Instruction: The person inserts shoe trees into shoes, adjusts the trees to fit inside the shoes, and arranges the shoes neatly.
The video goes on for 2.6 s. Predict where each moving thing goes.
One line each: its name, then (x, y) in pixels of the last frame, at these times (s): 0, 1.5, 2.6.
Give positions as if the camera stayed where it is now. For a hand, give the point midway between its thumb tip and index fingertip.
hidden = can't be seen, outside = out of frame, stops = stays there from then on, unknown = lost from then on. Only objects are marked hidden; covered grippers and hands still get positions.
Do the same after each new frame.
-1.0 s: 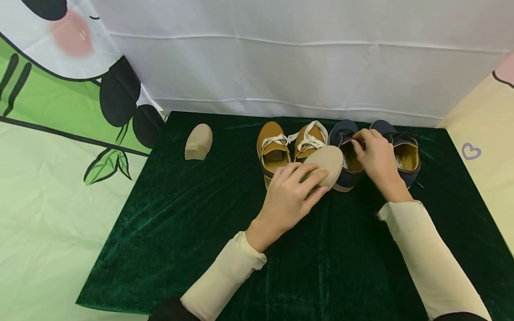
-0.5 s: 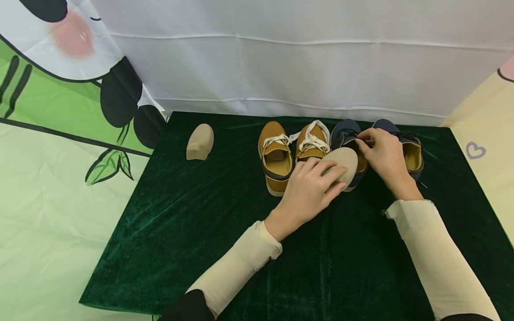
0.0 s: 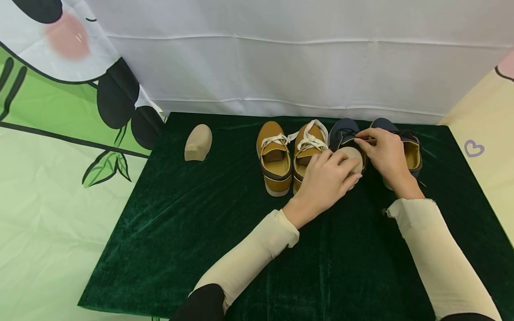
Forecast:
beige shoe tree: (347, 163) (356, 162) (354, 152)
left hand: (351, 169) (352, 155) (342, 144)
right hand: (349, 138) (353, 141) (359, 142)

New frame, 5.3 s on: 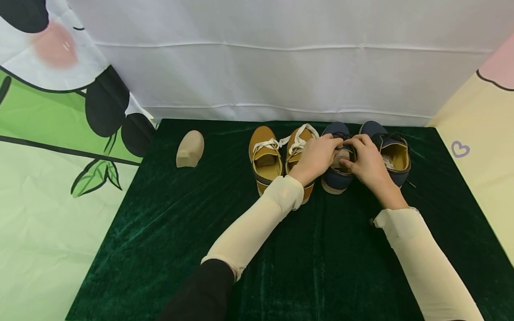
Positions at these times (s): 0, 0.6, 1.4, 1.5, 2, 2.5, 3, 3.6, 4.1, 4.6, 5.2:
left hand: (331, 150) (331, 148) (326, 149) (325, 150) (327, 145) (328, 148) (327, 147) (317, 145) (275, 137) (240, 131) (195, 136)

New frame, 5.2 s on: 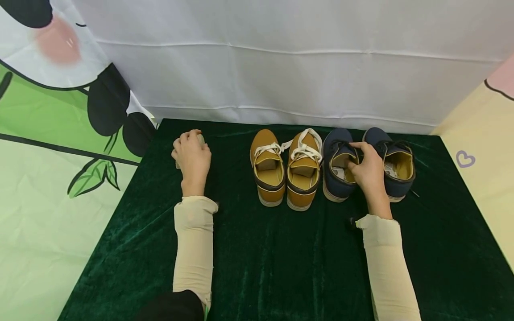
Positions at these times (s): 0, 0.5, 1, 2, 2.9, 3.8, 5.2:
beige shoe tree: (191, 149) (191, 149) (191, 149) (212, 133) (282, 134) (362, 158) (409, 170)
left hand: (196, 137) (184, 148) (183, 152) (209, 132) (286, 138) (369, 165) (417, 169)

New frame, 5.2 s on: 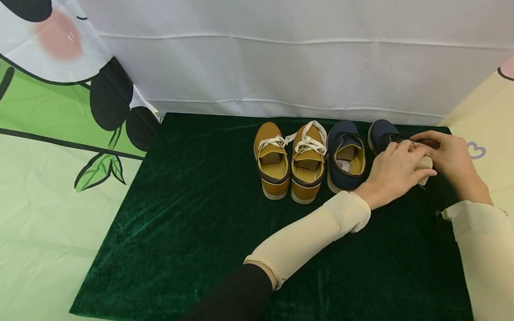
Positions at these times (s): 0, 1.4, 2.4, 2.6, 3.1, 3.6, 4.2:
beige shoe tree: (416, 163) (411, 159) (406, 157) (406, 157) (405, 156) hidden hidden
left hand: (424, 162) (401, 150) (390, 163) (390, 163) (390, 168) (386, 171) (391, 169)
right hand: (404, 143) (414, 154) (404, 149) (404, 149) (402, 146) (397, 145) (403, 146)

